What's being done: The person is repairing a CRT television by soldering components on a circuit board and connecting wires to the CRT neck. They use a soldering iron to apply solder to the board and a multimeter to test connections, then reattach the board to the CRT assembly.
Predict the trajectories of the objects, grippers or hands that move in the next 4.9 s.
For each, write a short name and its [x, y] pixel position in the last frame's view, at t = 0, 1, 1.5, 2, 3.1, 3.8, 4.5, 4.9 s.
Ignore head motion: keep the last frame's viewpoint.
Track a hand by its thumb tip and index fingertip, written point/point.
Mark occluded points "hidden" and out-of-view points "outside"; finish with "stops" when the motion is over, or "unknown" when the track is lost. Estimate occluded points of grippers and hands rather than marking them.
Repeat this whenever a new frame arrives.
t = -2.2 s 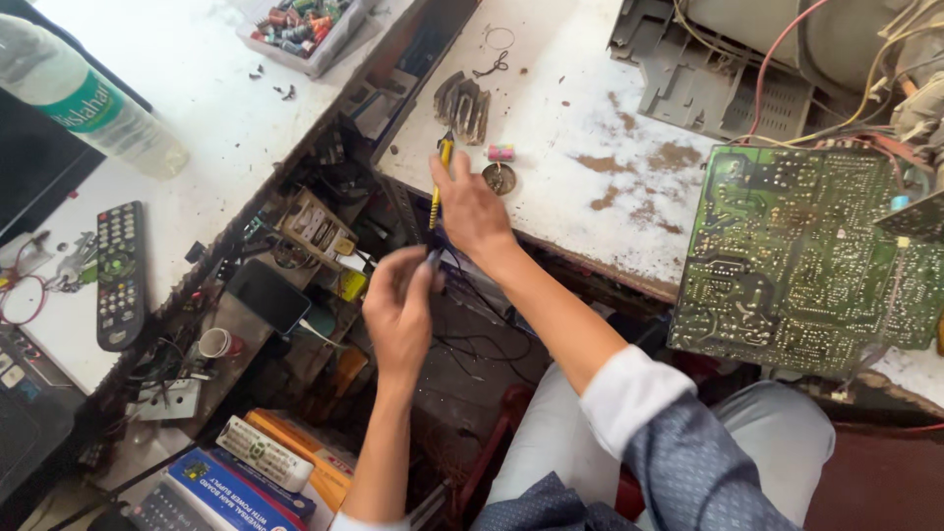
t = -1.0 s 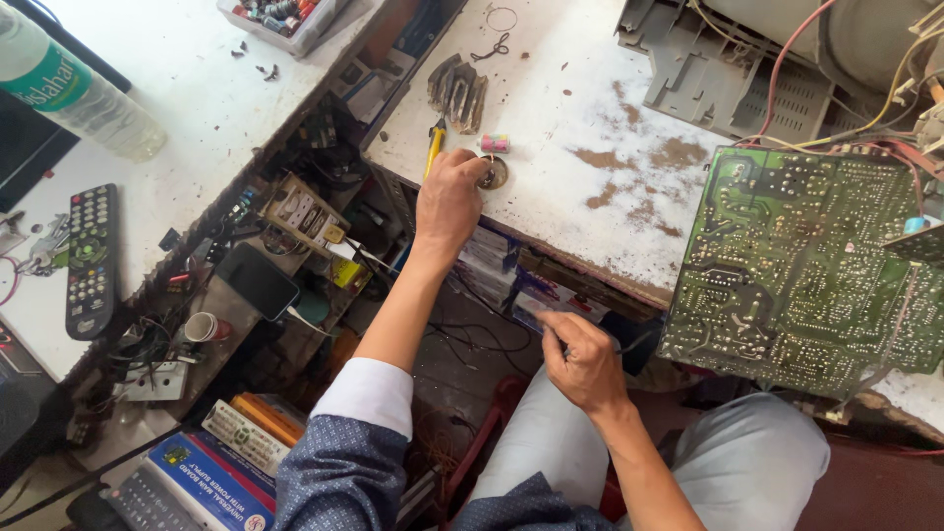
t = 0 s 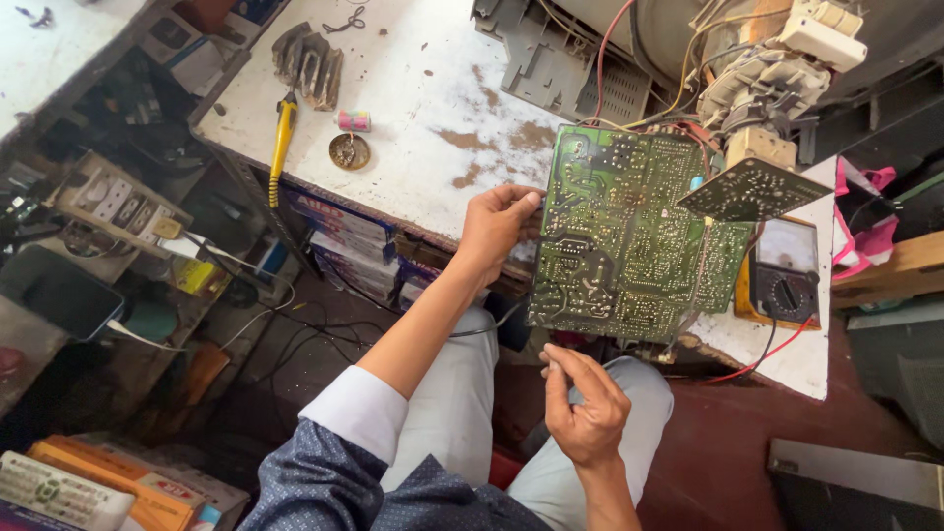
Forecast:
yellow soldering iron: [283, 130] [283, 130] [283, 130] [283, 130] [283, 130] [283, 130] [290, 127] [773, 379]
large TV circuit board: [637, 236] [639, 236] [638, 237] [640, 236] [615, 240] [652, 235] [624, 245] [630, 252]
left hand: [535, 196]/[545, 198] [534, 191]/[544, 196] [536, 191]/[546, 200] [538, 193]/[554, 202] [552, 217]/[557, 198] [561, 210]/[569, 194] [531, 214]/[540, 200] [529, 211]/[540, 198]
right hand: [553, 362]/[548, 343] [552, 363]/[548, 343] [555, 357]/[551, 340] [552, 336]/[564, 317] [565, 322]/[577, 314] [504, 279]/[488, 265] [279, 164]/[273, 140] [829, 409]/[814, 371]

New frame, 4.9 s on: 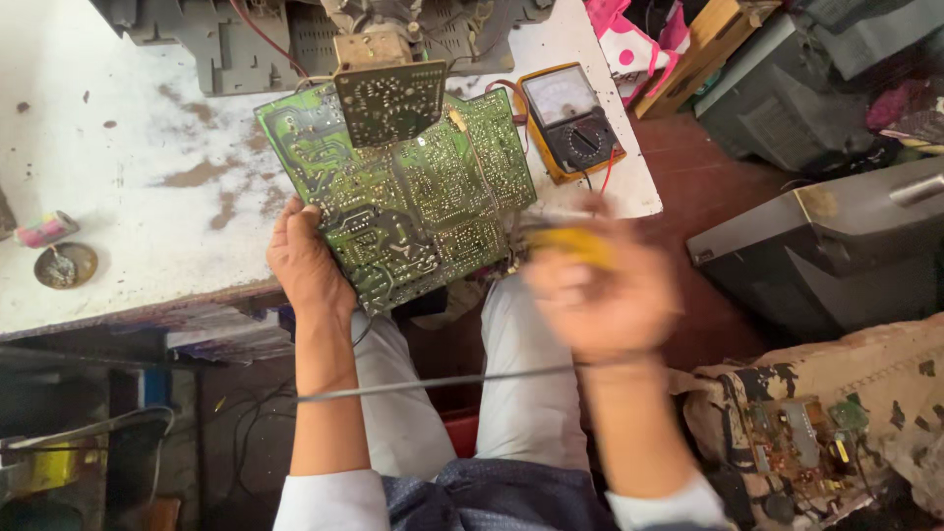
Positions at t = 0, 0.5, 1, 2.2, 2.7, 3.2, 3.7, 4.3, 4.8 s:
yellow soldering iron: [572, 243] [648, 278] [630, 252] [633, 254] [641, 261] [497, 230] [460, 231] [451, 243] [446, 245]
large TV circuit board: [401, 199] [400, 197] [401, 193] [400, 194] [405, 194] [424, 171] [421, 159] stops
left hand: [309, 207]/[310, 189] [308, 213]/[312, 185] [309, 214]/[314, 186] [311, 214]/[314, 186] [311, 217]/[310, 190] [327, 205]/[324, 180] [331, 202]/[330, 177] [331, 202]/[331, 180] [340, 200]/[337, 176]
right hand: [620, 244]/[592, 218] [636, 262]/[634, 257] [611, 228]/[609, 234] [616, 228]/[614, 240] [627, 234]/[626, 243] [490, 209]/[486, 222] [443, 212]/[441, 223] [432, 223]/[429, 231] [422, 223]/[421, 220]

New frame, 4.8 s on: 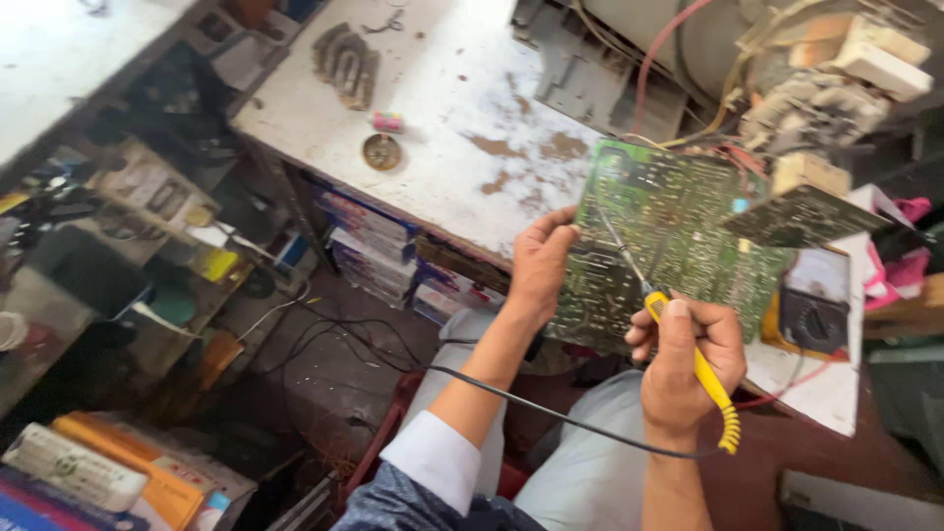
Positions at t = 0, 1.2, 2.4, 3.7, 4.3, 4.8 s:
yellow soldering iron: [676, 330] [325, 136] stops
large TV circuit board: [671, 248] [656, 265] [657, 370] [589, 367] [652, 340] [633, 258]
left hand: [576, 230]/[586, 211] [562, 231]/[564, 212] [525, 348]/[565, 285] [546, 369]/[558, 284] [638, 425]/[629, 341] [564, 301]/[577, 230]
right hand: [674, 302]/[671, 297] [506, 255]/[517, 231] [762, 485]/[777, 431] [688, 409]/[693, 391] [776, 392]/[760, 355] [678, 335]/[702, 308]

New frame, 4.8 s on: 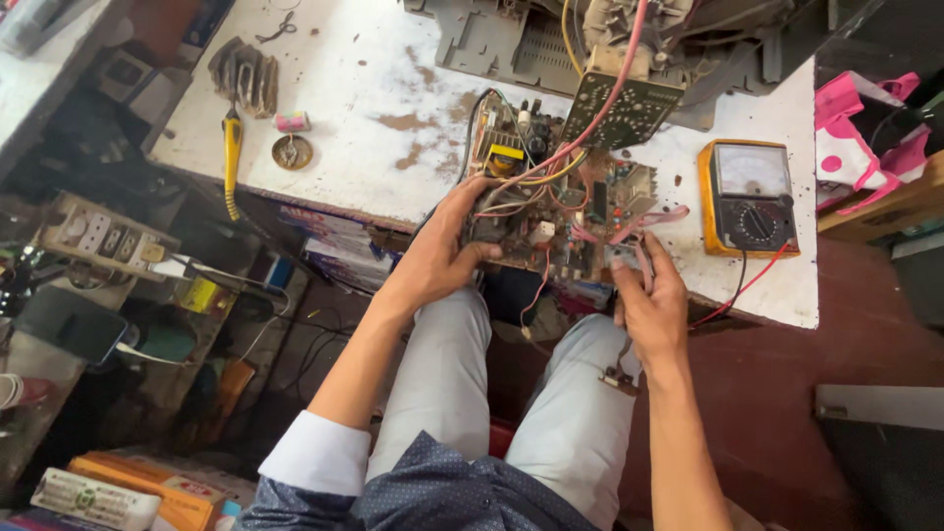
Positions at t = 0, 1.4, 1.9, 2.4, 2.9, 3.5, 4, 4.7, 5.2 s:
large TV circuit board: [558, 199] [536, 201] [559, 201] [558, 195] stops
yellow and black analog multimeter: [748, 198] [748, 198] [748, 198] [761, 216] [679, 417] [646, 502] [646, 500] outside hidden
left hand: [492, 255]/[484, 183] [471, 267]/[460, 189] [484, 259]/[481, 178] [486, 257]/[467, 172] [607, 355]/[644, 366] [593, 440]/[631, 414] [612, 456]/[670, 414] outside/[769, 521] [586, 367]/[573, 364]
right hand: [617, 265]/[642, 234] [593, 277]/[619, 245] [704, 275]/[719, 258] [764, 257]/[807, 238] [753, 505]/[731, 402] [668, 444]/[661, 446] [701, 514]/[700, 486] outside unknown

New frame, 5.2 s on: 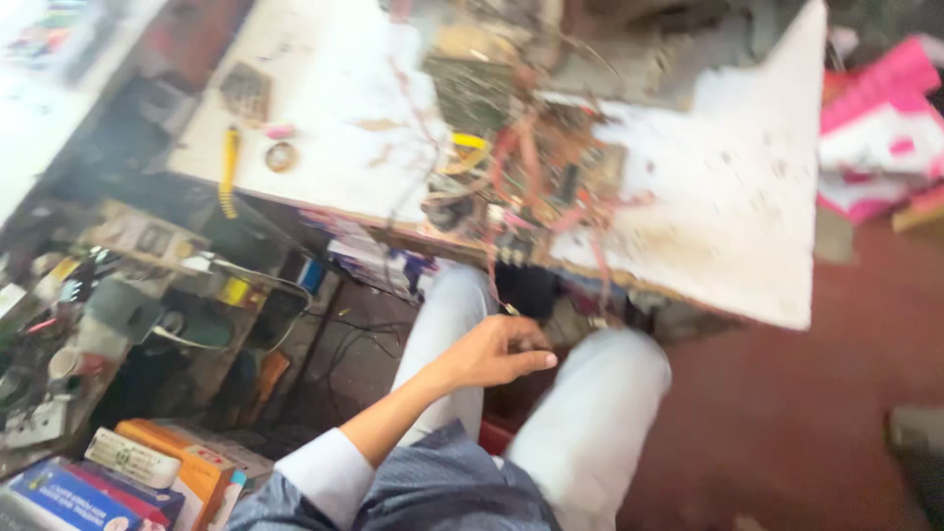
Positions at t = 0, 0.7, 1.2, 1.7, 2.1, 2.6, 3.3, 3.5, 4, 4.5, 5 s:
large TV circuit board: [524, 184] [524, 184] [524, 184] [519, 196] [521, 193] [524, 191] [544, 159] [532, 147] [544, 136] stops
left hand: [547, 361]/[539, 358] [397, 242]/[353, 212] [411, 263]/[391, 248] [429, 245]/[410, 201] [452, 249]/[425, 169] [451, 251]/[454, 172] [461, 212]/[463, 136] [456, 210]/[462, 130] [458, 195]/[457, 119] [464, 194]/[464, 117] [467, 186]/[462, 107]

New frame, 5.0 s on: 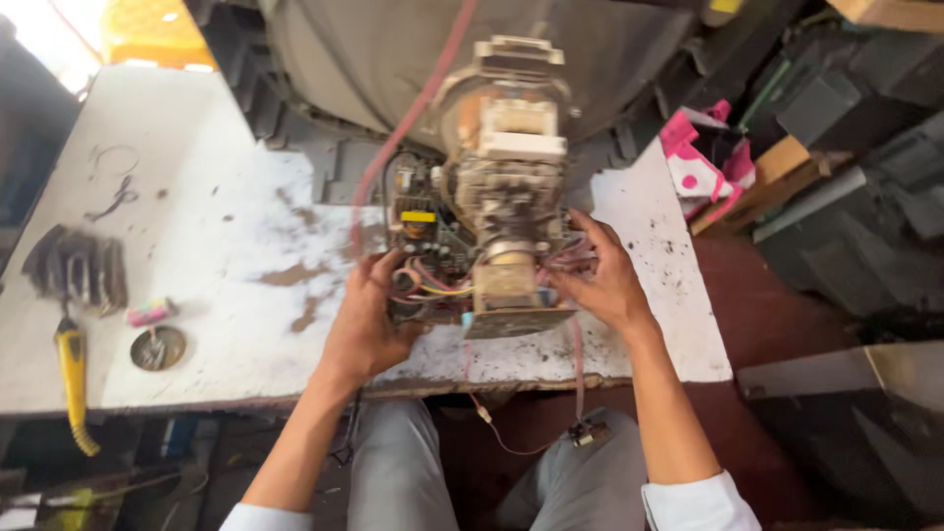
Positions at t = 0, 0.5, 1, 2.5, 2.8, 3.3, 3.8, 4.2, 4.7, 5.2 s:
large TV circuit board: [479, 258] [476, 257] [478, 254] [477, 257] [476, 255] [478, 253] [479, 256] [464, 256] [451, 246] [450, 252]
thin wire with white connector: hidden [557, 193] [584, 220] [590, 185] [633, 244] [616, 207] [527, 178] hidden hidden hidden
left hand: [419, 326]/[398, 249] [397, 323]/[402, 251] [399, 323]/[408, 250] [424, 326]/[402, 258] [420, 324]/[395, 259] [417, 329]/[405, 255] [421, 331]/[401, 252] [426, 334]/[406, 254] [416, 331]/[402, 253] [415, 329]/[402, 253]
right hand: [560, 278]/[575, 221] [553, 190]/[554, 178] [590, 231]/[585, 224] [599, 185]/[595, 184] [656, 232]/[626, 230] [635, 204]/[618, 188] [534, 178]/[533, 173] [539, 176]/[536, 168] [530, 187]/[530, 180] [502, 188]/[498, 171]

